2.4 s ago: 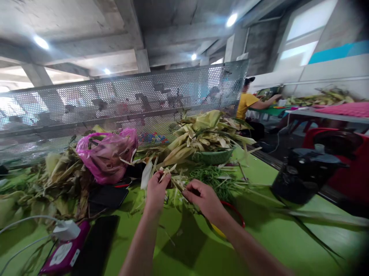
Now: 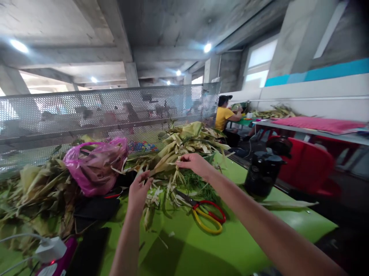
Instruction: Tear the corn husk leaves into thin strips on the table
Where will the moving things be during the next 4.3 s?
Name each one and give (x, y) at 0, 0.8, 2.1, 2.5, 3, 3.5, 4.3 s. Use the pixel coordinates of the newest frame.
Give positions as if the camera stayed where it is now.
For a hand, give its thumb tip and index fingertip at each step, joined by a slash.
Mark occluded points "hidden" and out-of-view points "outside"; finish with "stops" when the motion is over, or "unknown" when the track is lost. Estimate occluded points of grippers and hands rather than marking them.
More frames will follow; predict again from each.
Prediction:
knotted bundle of corn husk strips: (175, 170) (168, 170) (166, 181) (167, 181) (171, 181) (173, 181) (167, 182)
left hand: (154, 178)/(151, 171) (168, 171)/(169, 169) (165, 171)/(163, 175) (168, 173)/(167, 180) (173, 177)/(172, 175) (164, 174)/(170, 177) (171, 179)/(169, 180)
right hand: (175, 163)/(176, 165) (167, 161)/(169, 163) (169, 180)/(169, 176) (170, 180)/(171, 180) (174, 181)/(175, 177) (177, 183)/(177, 179) (173, 185)/(174, 184)

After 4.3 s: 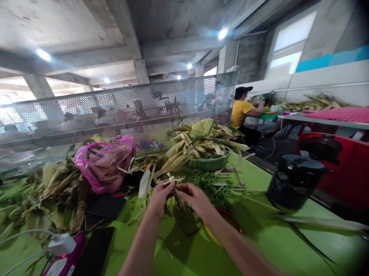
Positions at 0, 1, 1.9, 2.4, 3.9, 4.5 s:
knotted bundle of corn husk strips: (173, 186) (180, 190) (178, 188) (172, 184) (174, 184) (172, 188)
left hand: (177, 183)/(176, 183) (184, 192)/(180, 191) (178, 186)/(177, 192) (169, 180)/(170, 183) (174, 182)/(175, 183) (170, 180)/(173, 184)
right hand: (179, 190)/(181, 189) (181, 182)/(183, 185) (220, 152)/(223, 142) (172, 158)/(170, 158) (177, 175)/(174, 175) (188, 191)/(187, 190)

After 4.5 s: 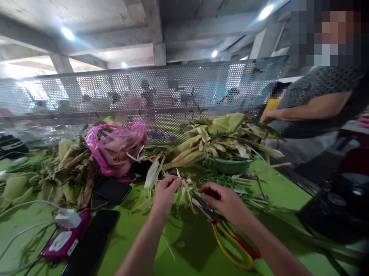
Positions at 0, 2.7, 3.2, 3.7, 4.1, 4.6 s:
knotted bundle of corn husk strips: (183, 186) (187, 194) (188, 195) (185, 191) (173, 179) (186, 189)
scissors with red and yellow handles: (221, 228) (238, 225) (237, 227) (236, 224) (235, 222) (250, 222)
left hand: (182, 177)/(184, 181) (189, 198)/(191, 200) (192, 199)/(192, 202) (184, 187)/(183, 191) (171, 172)/(168, 177) (187, 182)/(186, 185)
right hand: (201, 193)/(199, 190) (243, 240)/(220, 211) (236, 237)/(221, 217) unknown

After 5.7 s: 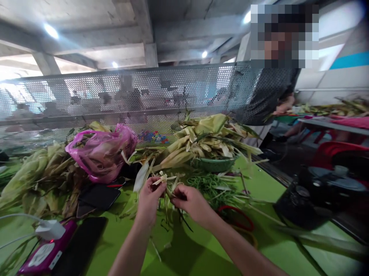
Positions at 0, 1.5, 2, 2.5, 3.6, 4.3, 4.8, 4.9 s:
broad pale corn husk leaf: (141, 176) (141, 176) (141, 176) (141, 167) (170, 179) stops
left hand: (167, 182)/(161, 181) (123, 118)/(113, 111) unknown
right hand: (173, 201)/(176, 201) (182, 184)/(180, 181) (182, 184)/(180, 182) (179, 188)/(177, 184) (172, 187)/(170, 183) (173, 191)/(172, 189) stops

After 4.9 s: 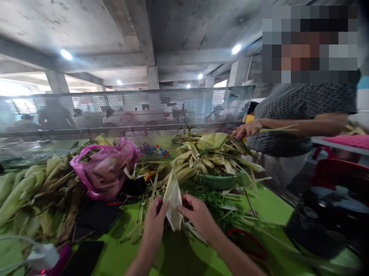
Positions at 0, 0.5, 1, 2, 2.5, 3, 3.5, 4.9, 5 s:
left hand: (169, 202)/(170, 205) (172, 205)/(172, 205) (175, 207)/(173, 206) (174, 206)/(172, 206) (173, 206)/(172, 207) (173, 206)/(172, 207) (173, 206)/(172, 205) (175, 211)/(175, 207) (174, 210)/(175, 206)

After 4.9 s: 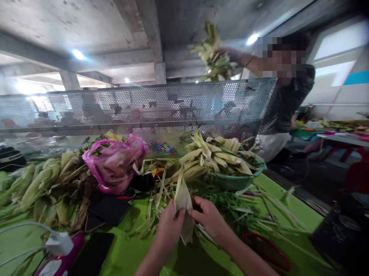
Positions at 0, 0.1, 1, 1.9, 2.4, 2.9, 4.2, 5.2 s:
broad pale corn husk leaf: (183, 202) (183, 203) (182, 200) (181, 198) (177, 199) (168, 199) (186, 205) (165, 196)
left hand: (186, 208)/(185, 204) (185, 208)/(185, 204) (182, 205)/(183, 204) (179, 205)/(181, 204) (168, 198)/(165, 201) (170, 196)/(171, 198) (184, 206)/(183, 210) (164, 196)/(162, 200)
right hand: (188, 211)/(184, 209) (188, 211)/(183, 209) (185, 207)/(186, 209) (185, 209)/(187, 211) (189, 207)/(190, 208) (217, 198)/(216, 197) (186, 207)/(188, 211) unknown

